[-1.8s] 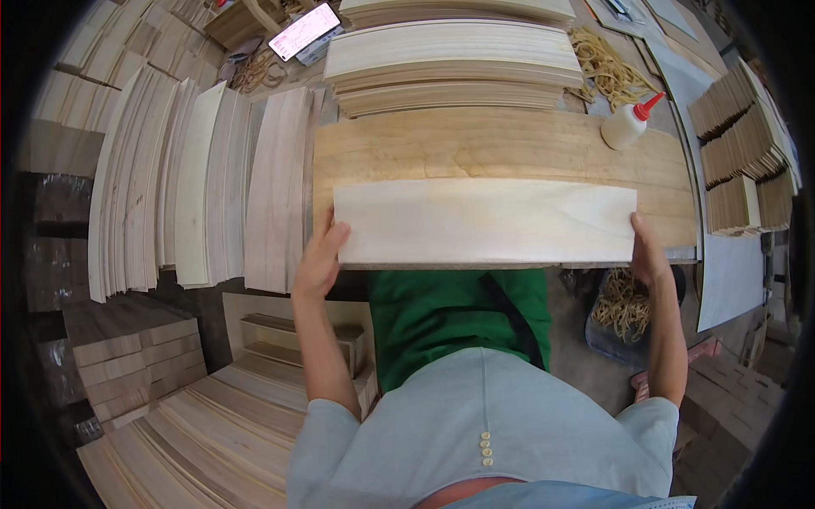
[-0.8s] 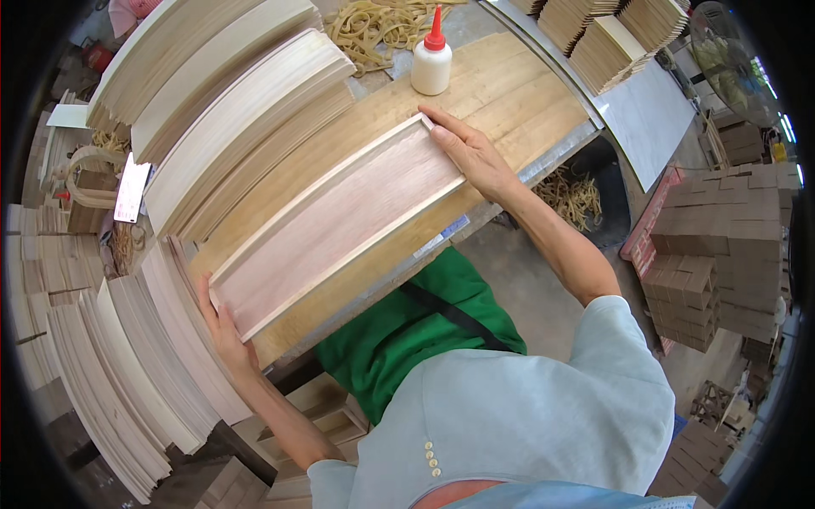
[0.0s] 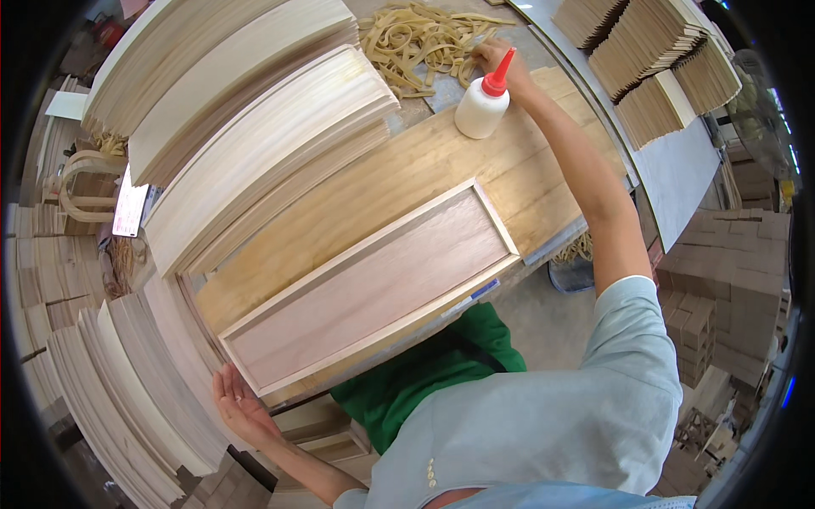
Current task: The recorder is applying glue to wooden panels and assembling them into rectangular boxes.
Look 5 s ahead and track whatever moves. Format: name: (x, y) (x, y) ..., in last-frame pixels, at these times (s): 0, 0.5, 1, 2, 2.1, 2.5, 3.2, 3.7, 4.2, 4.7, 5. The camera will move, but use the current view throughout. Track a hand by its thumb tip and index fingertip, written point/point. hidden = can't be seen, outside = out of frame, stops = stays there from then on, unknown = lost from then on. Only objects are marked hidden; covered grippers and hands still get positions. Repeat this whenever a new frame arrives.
long rectangular wooden box: (372, 288) (372, 288) (372, 288) (350, 278) (349, 274) (359, 273) (376, 234) (373, 239) (373, 311) (369, 315) (374, 299)
tan rubber band: (476, 56) (588, 99) (423, 372) (324, 250) (324, 246) (335, 233) hidden hidden hidden hidden hidden
left hand: (221, 400)/(217, 371) (274, 423)/(258, 403) (347, 391)/(342, 368) (223, 330)/(225, 313) (220, 326)/(224, 312) (216, 315)/(221, 310) (233, 279)/(244, 273) (232, 299)/(238, 284) (238, 382)/(242, 346) (252, 406)/(204, 330) (288, 401)/(221, 335)
right hand: (476, 61)/(475, 56) (628, 101)/(613, 92) (505, 340)/(485, 322) (489, 156)/(475, 153) (488, 153)/(475, 153) (489, 155)/(474, 156) (502, 126)/(485, 119) (511, 137)/(497, 133) (529, 207)/(502, 214) (528, 254)/(474, 156) (518, 274)/(476, 169)

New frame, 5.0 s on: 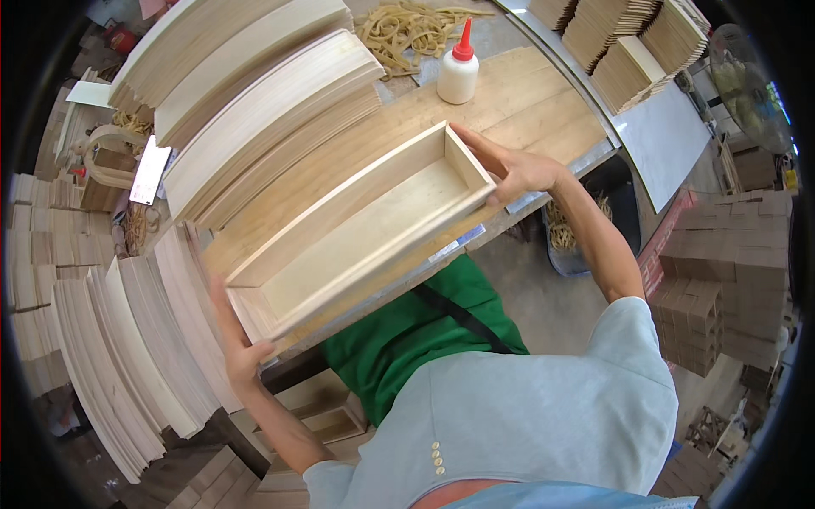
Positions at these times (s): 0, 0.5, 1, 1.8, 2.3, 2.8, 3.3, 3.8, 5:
long rectangular wooden box: (362, 233) (365, 238) (342, 249) (342, 249) (342, 249) (341, 245) (349, 236) (351, 235) (339, 243)
tan rubber band: hidden hidden (484, 38) (462, 280) (351, 283) (331, 235) hidden hidden hidden
left hand: (276, 340)/(220, 277) (249, 317)/(229, 293) (240, 328)/(215, 311) (451, 295)/(438, 243) (247, 359)/(228, 333) (244, 312)/(231, 281) (225, 280)/(230, 273) (223, 287)/(231, 282) (224, 297)/(251, 276)
right hand: (496, 210)/(454, 126) (475, 43)/(477, 42) (483, 39)/(489, 44) (487, 264)/(479, 260) (512, 162)/(498, 135) (477, 137)/(460, 115) (463, 112)/(459, 121) (463, 118)/(455, 124) (439, 247)/(372, 186)

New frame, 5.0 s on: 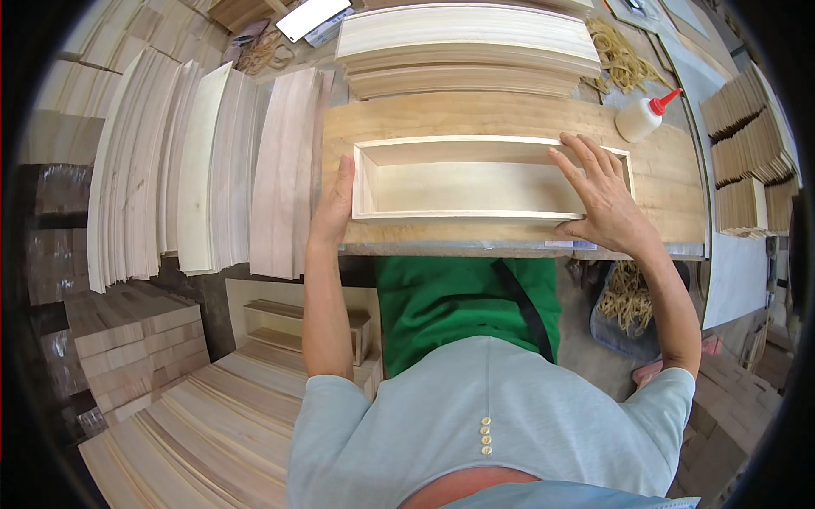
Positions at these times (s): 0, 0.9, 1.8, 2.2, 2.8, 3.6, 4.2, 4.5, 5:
long rectangular wooden box: (490, 178) (490, 177) (482, 188) (474, 184) (489, 184) (510, 182) (499, 175) (499, 176) (501, 170)
left hand: (341, 155)/(371, 156) (346, 149)/(371, 145) (373, 173)/(369, 152) (355, 162)/(362, 149) (341, 204)/(336, 175) (397, 230)/(407, 136) (398, 216)/(411, 128) (396, 222)/(411, 137) (397, 215)/(417, 128)
right hand: (566, 237)/(555, 152) (569, 228)/(562, 151) (371, 146)/(396, 150) (374, 140)/(393, 141) (653, 164)/(644, 153) (600, 232)/(605, 151) (612, 222)/(605, 144) (606, 226)/(599, 147) (606, 221)/(596, 140)

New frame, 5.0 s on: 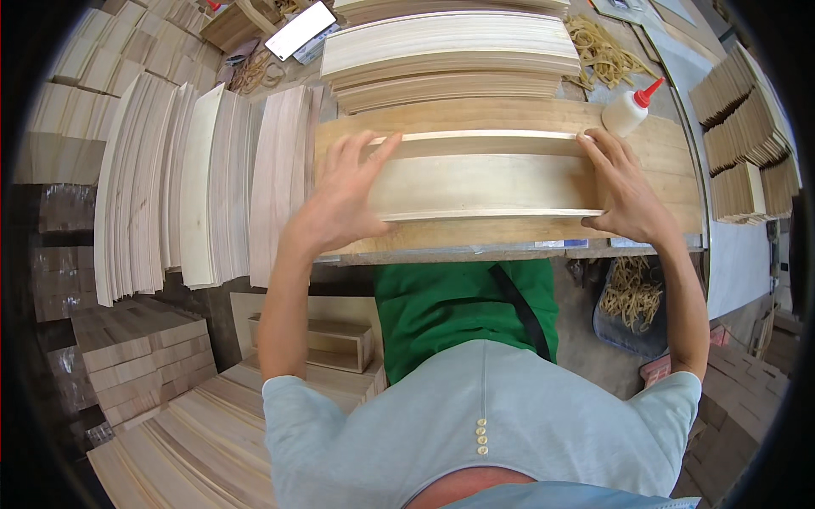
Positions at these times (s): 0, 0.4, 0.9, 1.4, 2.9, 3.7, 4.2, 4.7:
long rectangular wooden box: (484, 176) (494, 183) (492, 200) (486, 207) (468, 190) (456, 216) (310, 342) (295, 361)
left hand: (386, 226)/(399, 141) (381, 209)/(357, 139) (320, 215)/(322, 196) (336, 215)/(344, 186) (328, 199)/(350, 192) (350, 242)/(345, 203) (348, 337)/(350, 320) (405, 336)/(403, 328)
right hand: (594, 219)/(578, 138) (592, 211)/(600, 140) (622, 198)/(613, 185) (639, 195)/(616, 188) (595, 152)/(589, 123) (572, 154)/(564, 142) (409, 285)/(412, 275) (345, 335)/(338, 326)

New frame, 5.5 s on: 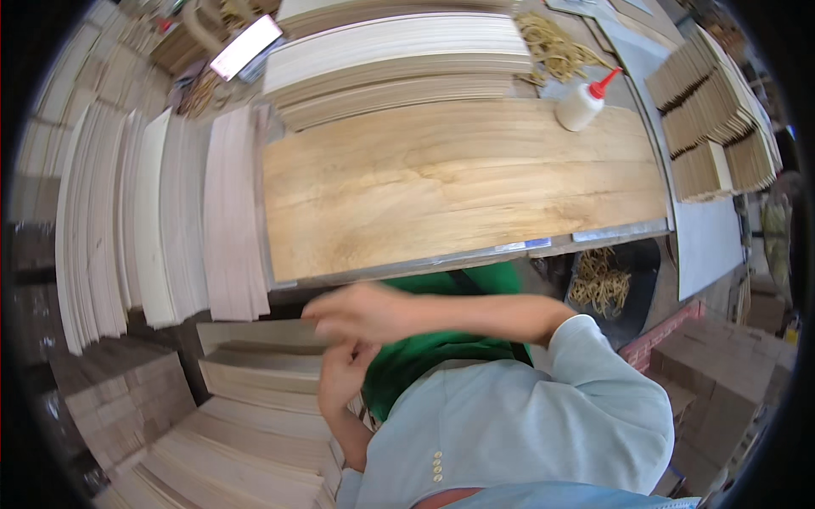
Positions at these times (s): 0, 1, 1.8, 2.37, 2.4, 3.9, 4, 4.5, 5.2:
long pale wooden panel: hidden (388, 37) (415, 141) stops
long pale wooden panel: hidden (390, 50) (422, 225) (426, 210) (399, 208) (458, 194) stops
white glue bottle with red nozzle: (581, 106) (581, 106) (581, 106) (581, 106) (581, 106) (580, 100) (570, 98) (449, 132) (455, 146)
left hand: (369, 344)/(366, 333) (290, 86)/(269, 79) (325, 267)/(297, 243) (313, 264)/(292, 223) (310, 263)/(289, 225) (584, 129)/(562, 81) (578, 126)/(556, 83) (458, 148)/(437, 119) (692, 164)/(669, 140)
right hand: (331, 326)/(318, 313) (516, 53)/(526, 41) (517, 245)/(530, 208) (521, 240)/(530, 216) (529, 248)/(535, 230) (560, 294)/(555, 293) (567, 291)/(562, 288) (647, 269)/(643, 259) (704, 211)/(699, 203)

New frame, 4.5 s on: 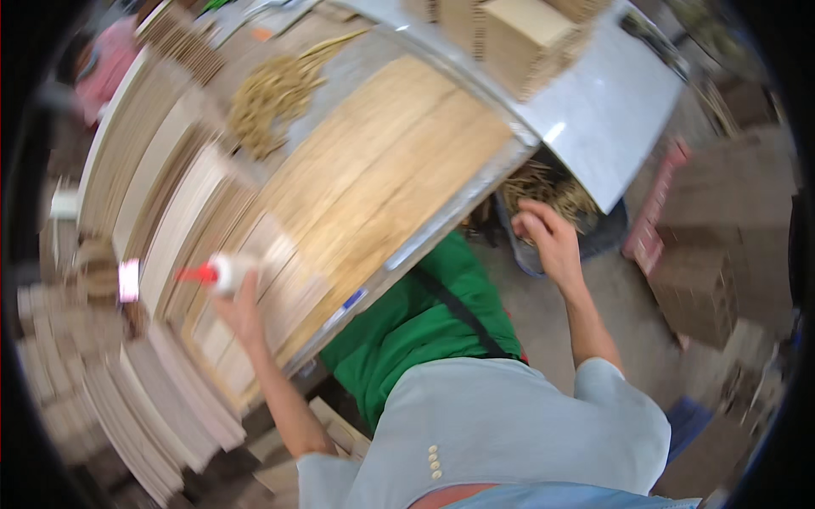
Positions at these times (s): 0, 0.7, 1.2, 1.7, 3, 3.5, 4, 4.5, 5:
stack of small square wooden panels: (525, 41) (525, 41) (521, 37) (516, 38) (451, 207) (394, 176) (309, 138) (309, 139) (315, 148)
left hand: (255, 267)/(230, 258) (474, 60)/(442, 55) (510, 20)/(468, 33) (495, 30)/(475, 38) (378, 226)/(426, 211) (364, 206)/(339, 186) (295, 152)/(307, 158) (294, 151)/(302, 163) (304, 159)/(309, 173)
right hand: (529, 217)/(523, 205) (576, 82)/(567, 76) (566, 72)/(557, 70) (562, 63)/(552, 64) (476, 164)/(426, 165) (433, 143)/(408, 147) (305, 103)/(331, 121) (307, 107)/(336, 123) (316, 113)/(344, 131)

